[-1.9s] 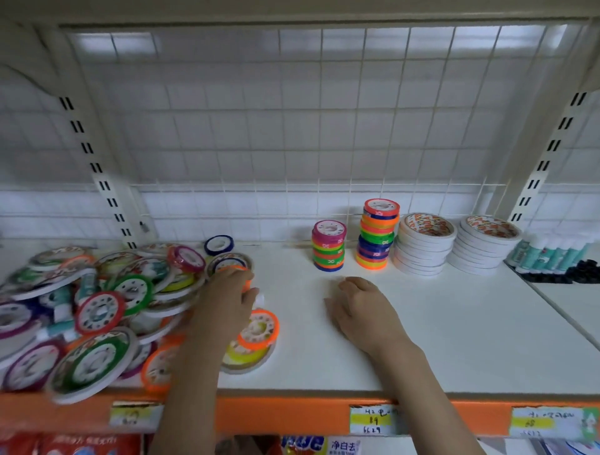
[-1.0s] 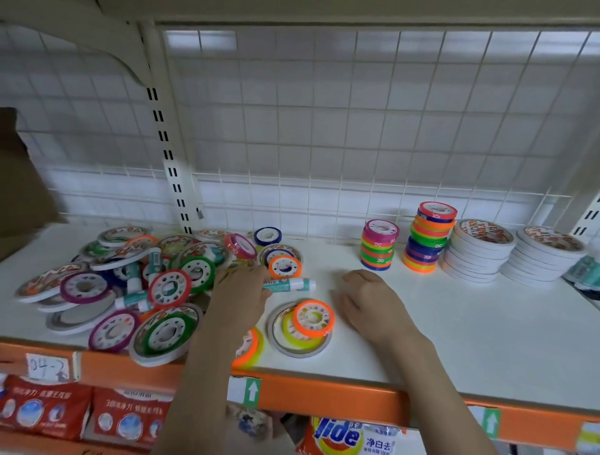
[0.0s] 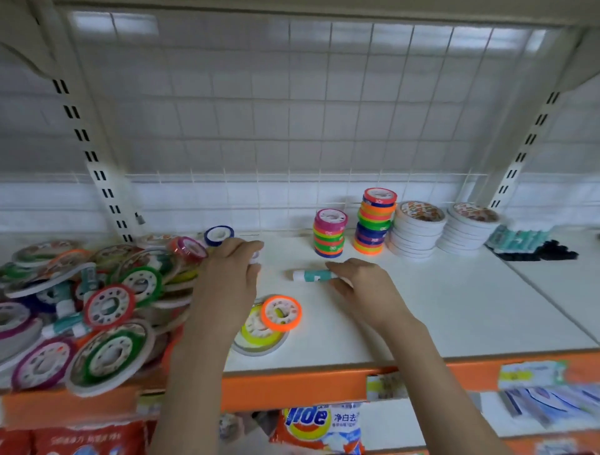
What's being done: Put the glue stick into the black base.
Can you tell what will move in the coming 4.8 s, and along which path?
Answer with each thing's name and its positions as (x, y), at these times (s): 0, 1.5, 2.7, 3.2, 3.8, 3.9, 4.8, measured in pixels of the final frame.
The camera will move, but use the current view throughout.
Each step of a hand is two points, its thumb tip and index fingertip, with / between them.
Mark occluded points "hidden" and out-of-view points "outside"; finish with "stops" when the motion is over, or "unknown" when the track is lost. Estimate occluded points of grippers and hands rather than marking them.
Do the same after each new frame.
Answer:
teal and white glue stick: (313, 276) hidden (586, 215) (576, 228) (570, 227) stops
teal and white glue stick: (255, 256) (455, 263) (515, 243) (536, 240) (553, 247) (558, 245) (560, 223)
left hand: (253, 264)/(259, 247) (494, 270)/(495, 252) (564, 239)/(549, 241) (575, 238)/(575, 225) (579, 243)/(582, 225) (584, 241)/(587, 224) (575, 217)/(570, 204)
right hand: (332, 277)/(324, 262) (557, 266)/(572, 216) (581, 218)/(581, 206) (576, 222)/(573, 215) (571, 225)/(570, 212) (569, 226)/(569, 203) (574, 250)/(567, 251)

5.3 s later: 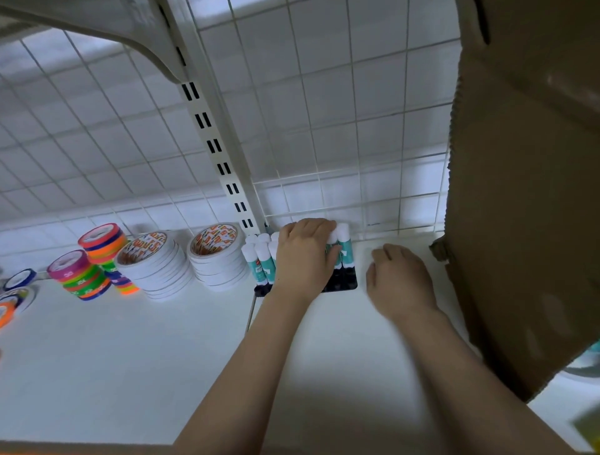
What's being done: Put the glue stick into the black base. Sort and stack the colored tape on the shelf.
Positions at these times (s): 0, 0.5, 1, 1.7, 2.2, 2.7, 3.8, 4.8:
orange tape roll: outside outside outside outside outside outside (40, 346) (81, 255)
orange tape roll: (5, 313) (5, 313) (5, 313) (5, 313) (5, 313) (5, 313) (1, 316) outside
left hand: (334, 254)/(332, 235) (330, 262)/(327, 230) (270, 301)/(272, 283) outside outside outside outside outside
right hand: (378, 276)/(382, 278) (377, 270)/(381, 267) (350, 263)/(354, 247) (30, 381)/(53, 358) outside outside outside/(4, 346) (39, 266)/(62, 264)

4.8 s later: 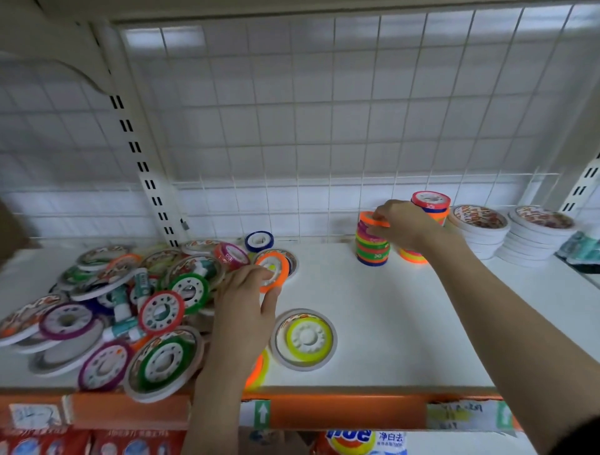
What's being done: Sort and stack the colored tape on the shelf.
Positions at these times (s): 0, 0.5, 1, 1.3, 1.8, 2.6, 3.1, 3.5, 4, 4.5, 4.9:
orange tape roll: (272, 269) (316, 246) (384, 217) (383, 220) (385, 218) (379, 218) stops
large white tape roll: (280, 263) (280, 263) (280, 263) (280, 263) (280, 263) (280, 263) (276, 268) (287, 274) (330, 274) (350, 293) (368, 266)
large white tape roll: (304, 339) (304, 339) (304, 339) (304, 339) (304, 339) (304, 339) (304, 339) (304, 339) (303, 339) (301, 327) (311, 305)
blue tape roll: (276, 264) (276, 264) (276, 264) (276, 264) (276, 264) (276, 264) (276, 264) (284, 273) (290, 278) stops
left hand: (274, 287)/(271, 279) (316, 260)/(312, 254) (379, 219)/(382, 208) (383, 226)/(382, 211) (377, 230)/(385, 205) (260, 296)/(254, 279) (227, 302)/(222, 287) (241, 304)/(238, 287) (295, 327)/(286, 316) (311, 341)/(306, 339) (310, 303)/(317, 288)
right hand: (370, 222)/(381, 224) (395, 244)/(399, 227) (420, 293)/(423, 295) (420, 293)/(422, 291) (422, 292)/(421, 287) (301, 285)/(302, 279) (284, 285)/(286, 275) (285, 287)/(281, 277) (331, 291)/(326, 283) (352, 310)/(348, 301) (373, 287)/(370, 283)

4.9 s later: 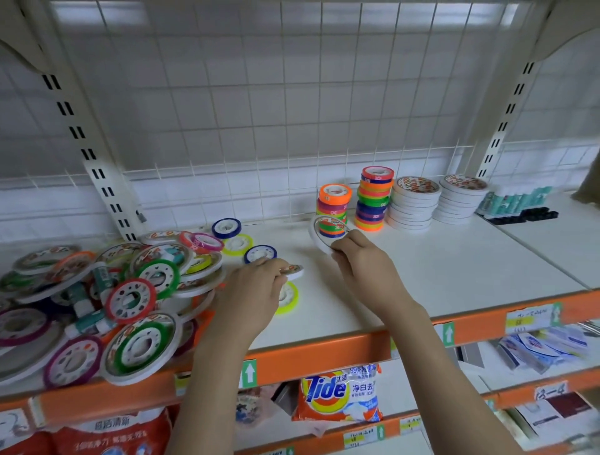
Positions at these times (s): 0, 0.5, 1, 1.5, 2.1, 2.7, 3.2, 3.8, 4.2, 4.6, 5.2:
large white tape roll: (331, 234) (379, 206) (479, 177) (461, 180) stops
large white tape roll: (284, 272) (329, 232) (403, 211) (404, 224) (423, 197) (454, 167) (462, 175) stops
yellow tape roll: (285, 296) (285, 296) (285, 296) (285, 296) (285, 296) (285, 296) (285, 296) (285, 296) (285, 296) (282, 294) (245, 273)
left hand: (284, 269)/(288, 257) (325, 233)/(331, 228) (414, 239)/(422, 232) (428, 247)/(427, 242) (441, 215)/(439, 211) (467, 170)/(467, 169) (482, 185)/(474, 180) (452, 243)/(432, 227) (381, 271)/(359, 268) (291, 292)/(272, 288) (256, 275)/(244, 267)
right hand: (337, 250)/(334, 247) (383, 225)/(378, 221) (490, 189)/(479, 186) (470, 184)/(457, 175) (481, 230)/(481, 219) (507, 240)/(506, 254) (500, 237)/(495, 237) (492, 240)/(482, 230) (419, 261)/(411, 255) (331, 277)/(325, 266) (294, 262)/(291, 250)

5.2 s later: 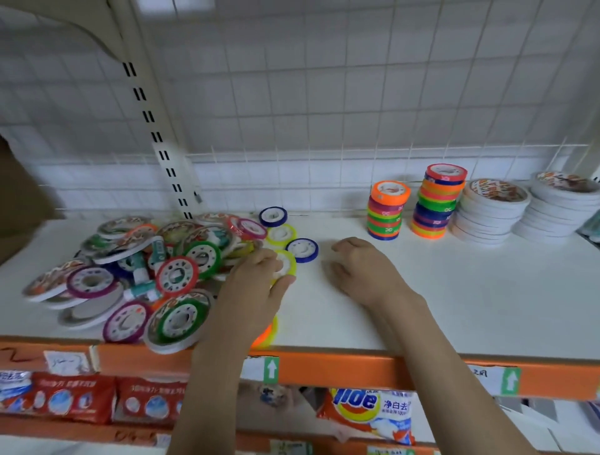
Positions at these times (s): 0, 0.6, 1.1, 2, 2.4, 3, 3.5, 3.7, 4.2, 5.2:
blue tape roll: (302, 250) (307, 245) (390, 176) (392, 192) stops
yellow tape roll: (280, 266) (264, 250) (308, 239) (371, 189) (399, 177) (402, 182) (396, 183) stops
yellow tape roll: (279, 234) (279, 234) (279, 234) (279, 234) (279, 234) (279, 234) (279, 234) (279, 234) (275, 238) (350, 257)
blue tape roll: (273, 217) (273, 217) (273, 217) (273, 217) (273, 217) (273, 217) (273, 217) (273, 217) (273, 217) (285, 221)
left hand: (291, 271)/(281, 260) (276, 253)/(264, 250) (320, 243)/(309, 237) (384, 196)/(363, 194) (410, 178)/(396, 174) (409, 191)/(399, 156) (343, 255)/(324, 225) (293, 253)/(277, 233) (206, 253)/(197, 243) (286, 221)/(276, 216)
right hand: (334, 262)/(333, 249) (311, 251)/(310, 241) (393, 185)/(396, 178) (442, 237)/(443, 223) (461, 262)/(460, 253) (461, 263)/(461, 255) (386, 253)/(391, 252) (337, 252)/(338, 244) (272, 241)/(274, 235) (353, 260)/(355, 252)

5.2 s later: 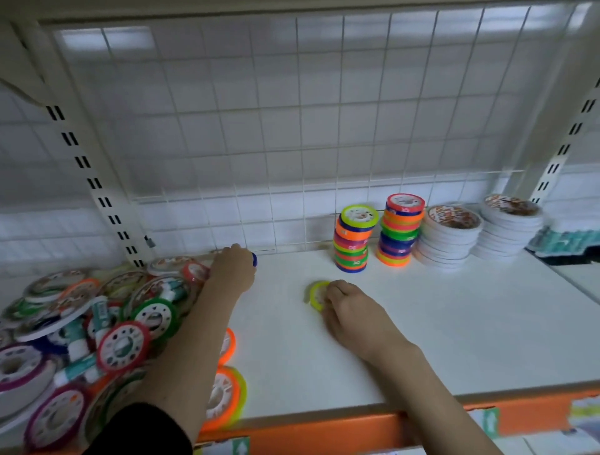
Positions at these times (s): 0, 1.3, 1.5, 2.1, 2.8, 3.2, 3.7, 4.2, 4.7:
yellow tape roll: (321, 296) (352, 213) (357, 213) stops
blue tape roll: (249, 260) (289, 281) (296, 271) stops
magenta tape roll: (219, 276) (219, 276) (219, 276) (219, 276) (219, 276) (219, 276) (219, 277) (281, 279) (297, 287)
left hand: (251, 261)/(240, 256) (292, 298)/(286, 287) (298, 290)/(294, 282) (305, 265)/(297, 262) (297, 280)/(290, 261) (254, 310)/(247, 289) (162, 312)/(160, 292) (218, 280)/(204, 280) (205, 276)/(203, 270)
right hand: (323, 301)/(325, 291) (359, 216)/(358, 211) (366, 229)/(365, 203) (404, 309)/(401, 308) (386, 300)/(385, 290) (282, 301)/(281, 289) (221, 284)/(226, 279) (283, 290)/(283, 274) (301, 300)/(298, 284)

